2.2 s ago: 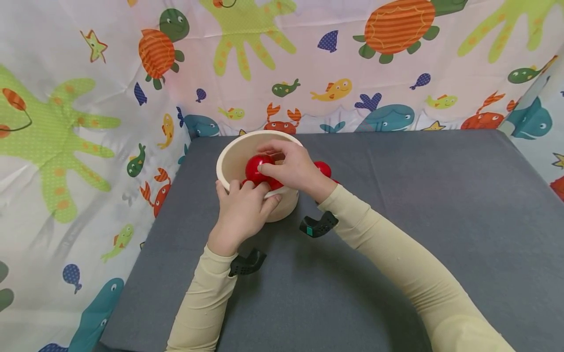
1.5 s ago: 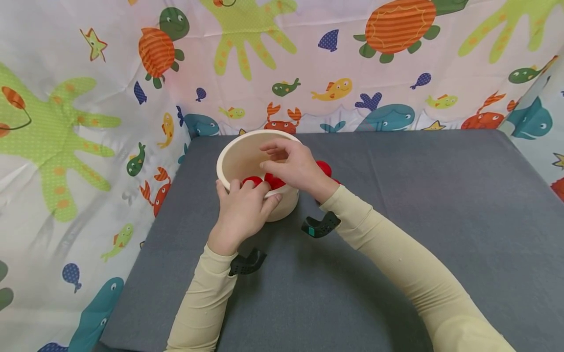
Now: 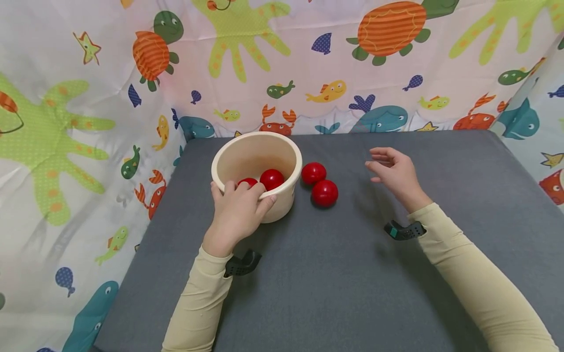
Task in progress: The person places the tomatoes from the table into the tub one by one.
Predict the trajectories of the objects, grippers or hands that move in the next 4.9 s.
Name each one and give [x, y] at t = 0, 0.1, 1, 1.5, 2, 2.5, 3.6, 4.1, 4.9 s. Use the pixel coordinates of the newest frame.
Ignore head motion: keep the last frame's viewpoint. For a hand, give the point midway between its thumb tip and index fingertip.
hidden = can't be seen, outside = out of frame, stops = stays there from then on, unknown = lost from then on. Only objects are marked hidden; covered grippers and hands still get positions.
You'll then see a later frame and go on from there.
red tomato: [324, 194] [324, 194] [324, 194] [324, 193] [325, 194] [328, 195] [349, 172] [348, 148] [295, 122]
right hand: [369, 156] [368, 162] [332, 184] [325, 185] [326, 187] [330, 187] [352, 163] [351, 139] [297, 113]

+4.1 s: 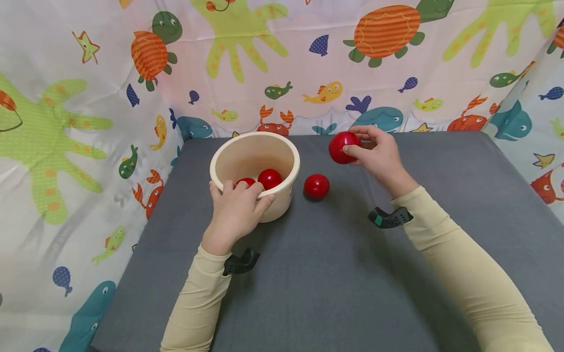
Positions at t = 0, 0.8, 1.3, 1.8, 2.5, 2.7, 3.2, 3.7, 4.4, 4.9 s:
red tomato: [345, 148] [293, 122] [265, 152] [265, 160] [260, 174] stops
right hand: [348, 139] [295, 114] [266, 144] [265, 153] [270, 153] [274, 150] [315, 133] [344, 150] [336, 176] [325, 178]

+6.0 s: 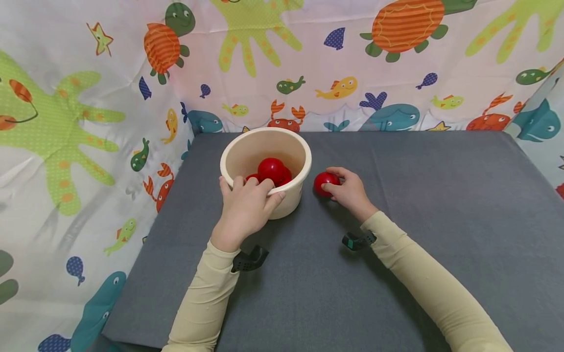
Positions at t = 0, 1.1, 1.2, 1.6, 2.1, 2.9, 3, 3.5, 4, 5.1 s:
red tomato: [327, 184] [339, 169] [341, 164] [345, 140] [310, 124] [281, 154] [282, 154] [286, 176] stops
right hand: [326, 178] [340, 162] [342, 157] [344, 132] [309, 118] [280, 149] [280, 149] [283, 147] [297, 141] [404, 168]

